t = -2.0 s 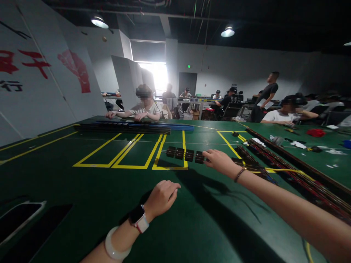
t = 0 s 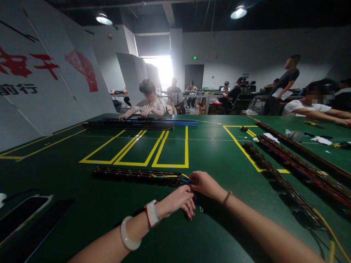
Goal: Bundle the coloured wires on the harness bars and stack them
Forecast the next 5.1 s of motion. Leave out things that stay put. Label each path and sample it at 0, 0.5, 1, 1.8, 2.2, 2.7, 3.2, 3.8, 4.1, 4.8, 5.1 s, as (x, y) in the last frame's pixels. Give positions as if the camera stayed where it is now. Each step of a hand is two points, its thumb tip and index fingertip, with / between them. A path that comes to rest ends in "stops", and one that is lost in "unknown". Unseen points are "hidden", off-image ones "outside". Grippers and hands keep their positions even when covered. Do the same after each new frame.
left hand: (196, 193)/(194, 196) (192, 187)/(195, 187) (190, 190)/(196, 189) (192, 190)/(195, 188) (193, 190)/(194, 189) (192, 186)/(194, 189) (189, 181)/(193, 188) (190, 183)/(192, 191) (190, 181)/(192, 191) (191, 184)/(197, 191) (187, 183)/(192, 191)
right hand: (191, 186)/(191, 184) (190, 184)/(191, 187) (168, 181)/(167, 176) (203, 184)/(196, 179) (195, 184)/(193, 177) (198, 186)/(196, 184) (193, 192)/(190, 190) (193, 193)/(201, 194) (197, 188)/(204, 190) (197, 175)/(197, 170) (192, 194)/(188, 196)

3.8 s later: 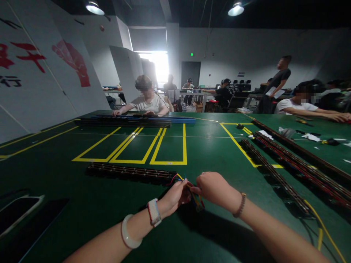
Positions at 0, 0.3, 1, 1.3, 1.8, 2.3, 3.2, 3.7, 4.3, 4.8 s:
left hand: (189, 179)/(191, 187) (188, 177)/(190, 187) (190, 180)/(196, 187) (186, 180)/(190, 188) (187, 181)/(193, 186) (188, 187)/(191, 187) (191, 181)/(190, 190) (188, 190)/(182, 196) (173, 176)/(174, 173) (184, 194)/(195, 187)
right hand: (192, 189)/(200, 189) (195, 184)/(202, 185) (196, 171)/(196, 166) (191, 190)/(187, 192) (186, 172)/(183, 171) (162, 175)/(166, 176) (195, 173)/(193, 172) stops

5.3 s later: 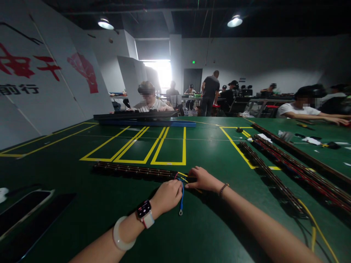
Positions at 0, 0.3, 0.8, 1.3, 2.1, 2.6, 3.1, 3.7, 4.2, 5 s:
left hand: (180, 188)/(182, 191) (184, 188)/(186, 192) (187, 186)/(189, 188) (183, 184)/(187, 190) (184, 183)/(189, 189) (182, 185)/(183, 187) (180, 183)/(186, 187) (183, 189)/(188, 189) (185, 188)/(188, 187) (183, 190)/(177, 198)
right hand: (187, 187)/(189, 177) (189, 183)/(189, 183) (186, 191)/(184, 189) (190, 183)/(187, 182) (190, 175)/(192, 173) (188, 192)/(182, 193) (185, 187)/(180, 188) (165, 173)/(165, 174) (164, 172)/(163, 165) (190, 177)/(189, 177)

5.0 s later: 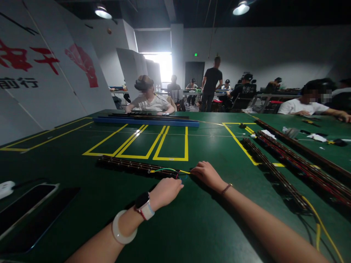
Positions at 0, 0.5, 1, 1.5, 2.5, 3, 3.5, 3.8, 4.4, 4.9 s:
left hand: (185, 186)/(180, 193) (177, 171)/(174, 174) (179, 173)/(180, 166) (188, 193)/(195, 185) (188, 180)/(188, 186) (188, 177)/(193, 183) (188, 177)/(192, 181) (190, 174)/(193, 181) (191, 176)/(194, 181) (191, 176)/(196, 179)
right hand: (192, 173)/(192, 173) (196, 167)/(193, 168) (198, 165)/(194, 167) (193, 172)/(190, 174) (186, 191)/(189, 181) (188, 182)/(190, 183) (191, 182)/(190, 181) (194, 182)/(187, 174) (200, 168)/(203, 169) (196, 164)/(200, 165)

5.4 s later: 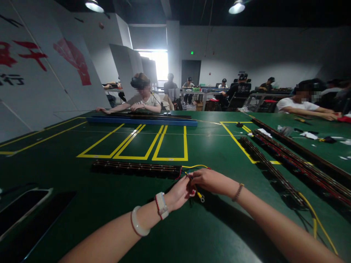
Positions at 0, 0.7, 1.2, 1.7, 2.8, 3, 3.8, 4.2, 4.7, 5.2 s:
left hand: (192, 174)/(195, 177) (189, 175)/(194, 177) (194, 185)/(196, 180) (193, 182)/(195, 180) (187, 187)/(183, 193) (190, 183)/(182, 192) (190, 181)/(193, 167) (195, 190)/(196, 189) (192, 186)/(190, 192) (191, 185)/(192, 186)
right hand: (194, 186)/(190, 189) (196, 180)/(192, 182) (167, 169)/(168, 169) (161, 172)/(165, 170) (200, 169)/(199, 169) (200, 169)/(199, 168) (201, 169)/(199, 169) (197, 171)/(196, 170) (190, 187)/(192, 180) (191, 188)/(191, 181)

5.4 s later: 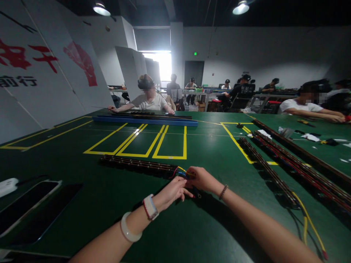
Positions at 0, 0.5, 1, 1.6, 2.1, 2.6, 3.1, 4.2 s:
left hand: (187, 181)/(187, 182) (185, 176)/(187, 180) (184, 177)/(187, 181) (184, 175)/(186, 179) (184, 175)/(185, 176) (186, 182)/(187, 177) (183, 183)/(186, 181) (183, 182)/(179, 189)
right hand: (188, 182)/(188, 178) (186, 183)/(185, 179) (194, 170)/(196, 171) (189, 165)/(194, 163) (191, 184)/(185, 183) (169, 164)/(170, 165) (160, 169)/(164, 170) (193, 168)/(195, 168)

